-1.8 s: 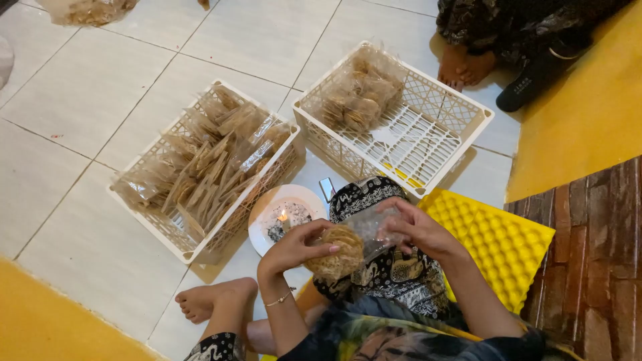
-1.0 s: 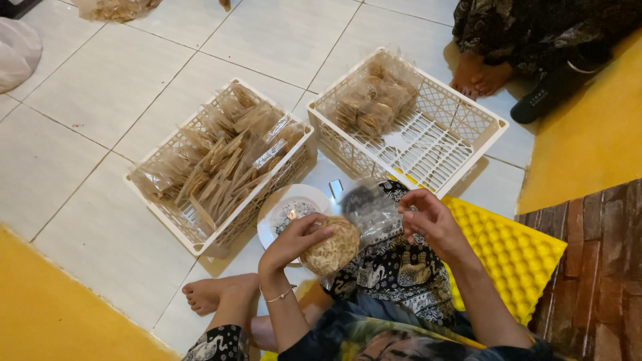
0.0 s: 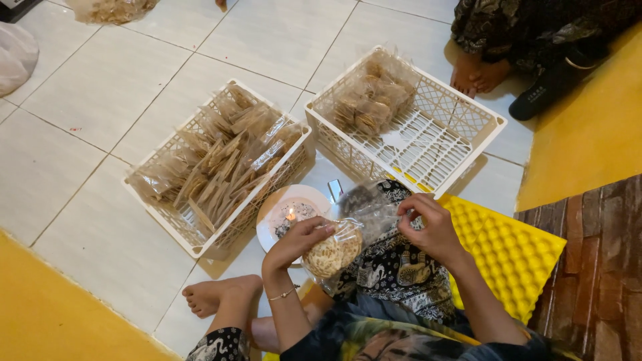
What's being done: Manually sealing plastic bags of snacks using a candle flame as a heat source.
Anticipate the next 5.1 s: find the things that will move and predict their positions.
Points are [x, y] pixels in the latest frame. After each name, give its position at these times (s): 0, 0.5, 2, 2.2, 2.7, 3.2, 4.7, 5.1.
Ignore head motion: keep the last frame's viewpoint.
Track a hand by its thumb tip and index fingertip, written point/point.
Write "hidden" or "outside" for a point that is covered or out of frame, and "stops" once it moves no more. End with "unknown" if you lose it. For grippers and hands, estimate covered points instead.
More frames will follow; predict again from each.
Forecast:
clear plastic bag of round crackers: [346, 237] [340, 239] [363, 243] [361, 244] [348, 228] [368, 199] [318, 190] [321, 189]
left hand: [333, 228]/[336, 232] [324, 230]/[327, 230] [354, 248]/[355, 233] [351, 248]/[355, 231] [250, 283]/[251, 279] [335, 196]/[358, 186] [304, 212]/[320, 179] [294, 201]/[323, 168]
right hand: [402, 218]/[398, 218] [392, 225]/[390, 215] [399, 208]/[393, 207] [398, 206]/[391, 198] [424, 189]/[422, 167] [360, 247]/[355, 211] [319, 247]/[328, 178] [321, 229]/[327, 185]

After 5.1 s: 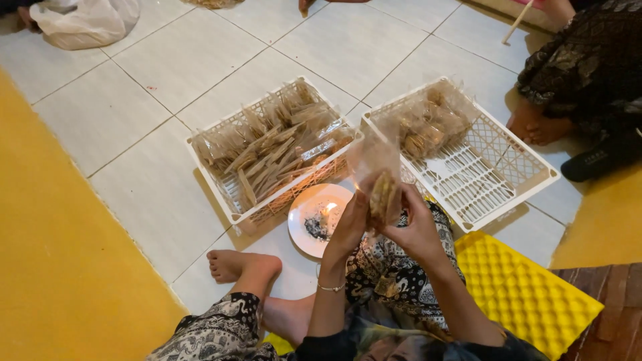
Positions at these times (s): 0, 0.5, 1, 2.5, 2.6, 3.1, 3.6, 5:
clear plastic bag of round crackers: [379, 185] [385, 180] [395, 180] [396, 178] [394, 177] [418, 188] [413, 205] [417, 198]
left hand: [360, 185]/[386, 166] [372, 187]/[392, 168] [384, 192]/[392, 165] [390, 200]/[376, 166] [389, 198]/[373, 168] [416, 212]/[390, 169] [413, 228]/[405, 209] [417, 226]/[410, 202]
right hand: [367, 223]/[382, 184] [371, 224]/[380, 183] [375, 223]/[380, 190] [385, 212]/[383, 189] [386, 219]/[384, 186] [409, 192]/[409, 184] [409, 208]/[408, 205] [430, 191]/[439, 168]

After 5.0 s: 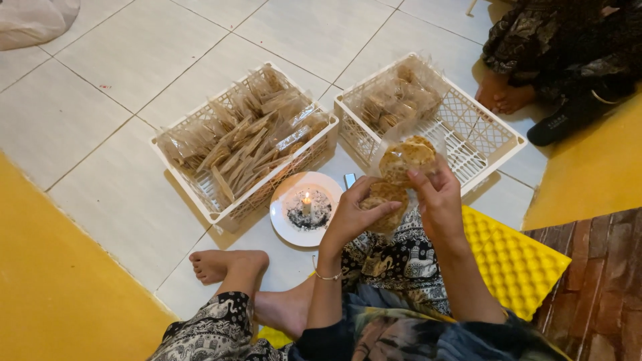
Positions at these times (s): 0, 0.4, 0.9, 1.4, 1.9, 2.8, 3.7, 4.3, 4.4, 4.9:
clear plastic bag of round crackers: [397, 178] [397, 182] [399, 180] [391, 183] [398, 188] [391, 211] [395, 218] [393, 200] [395, 202] [413, 206]
left hand: [399, 207]/[391, 183] [398, 214]/[391, 189] [404, 210]/[391, 179] [403, 216]/[390, 183] [407, 218]/[393, 190] [388, 210]/[386, 195] [400, 207]/[401, 199] [376, 184]/[384, 185] [380, 185]/[389, 187] [393, 185]/[397, 185]
right hand: [410, 170]/[417, 147] [405, 170]/[412, 144] [413, 172]/[412, 149] [414, 179]/[407, 153] [434, 166]/[414, 160] [429, 192]/[428, 192] [406, 207]/[397, 202] [422, 208]/[420, 196] [425, 205]/[423, 196] [440, 198]/[433, 189]

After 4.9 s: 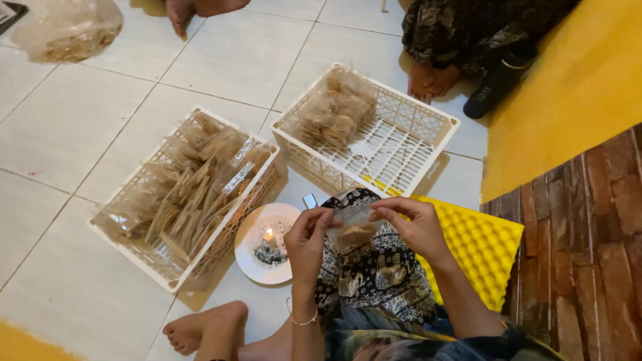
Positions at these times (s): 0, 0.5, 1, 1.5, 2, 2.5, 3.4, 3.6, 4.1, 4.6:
clear plastic bag of round crackers: [354, 228] [362, 222] [365, 221] [362, 225] [361, 225] [358, 230] [370, 229] [370, 229] [352, 238] [325, 240]
left hand: [329, 213]/[333, 211] [333, 209]/[340, 199] [342, 215]/[345, 204] [341, 218]/[342, 205] [340, 215]/[343, 208] [333, 214]/[335, 211] [366, 216]/[362, 218] [365, 215]/[361, 220] [339, 220]/[342, 226] [307, 225]/[320, 232]
right hand: [378, 211]/[369, 205] [395, 206]/[377, 200] [385, 210]/[376, 193] [394, 207]/[379, 196] [382, 217]/[377, 193] [380, 217]/[375, 211] [380, 213]/[376, 212] [379, 213]/[374, 210] [358, 205]/[349, 210] [347, 204]/[325, 203]

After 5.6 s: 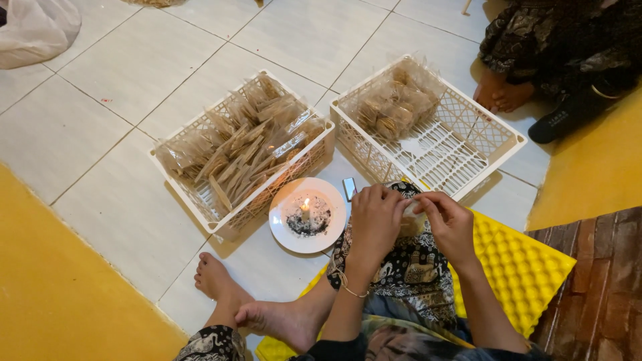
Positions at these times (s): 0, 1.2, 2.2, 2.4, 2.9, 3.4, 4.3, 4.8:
clear plastic bag of round crackers: [411, 221] [411, 217] [419, 221] [419, 221] [417, 219] [417, 215] [417, 215] [427, 215]
left hand: [409, 202]/[398, 202] [403, 198]/[407, 210] [419, 204]/[417, 206] [420, 203]/[418, 204] [419, 204]/[418, 205] [408, 196]/[412, 199] [413, 195]/[417, 198] [421, 202]/[420, 203]
right hand: [423, 199]/[413, 198] [418, 198]/[412, 188] [425, 202]/[423, 203] [426, 201]/[423, 200] [426, 203]/[420, 200] [450, 182]/[422, 180] [421, 195]/[416, 191] [433, 194]/[428, 193]

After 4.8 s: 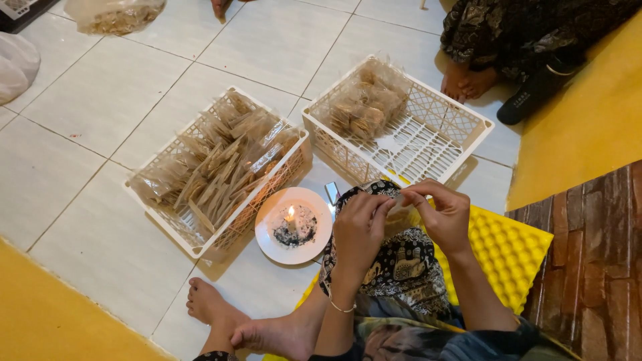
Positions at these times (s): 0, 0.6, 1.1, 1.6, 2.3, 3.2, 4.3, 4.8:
left hand: [393, 202]/[393, 202] [392, 201]/[393, 204] [382, 196]/[384, 200] [376, 197]/[381, 200] [385, 200]/[386, 200] [378, 198]/[379, 203] [386, 198]/[382, 206] [395, 201]/[391, 209]
right hand: [404, 191]/[399, 192] [417, 186]/[409, 188] [417, 180]/[412, 184] [414, 182]/[407, 182] [428, 180]/[421, 182] [435, 177]/[429, 180] [396, 195]/[389, 194] [408, 193]/[400, 197]

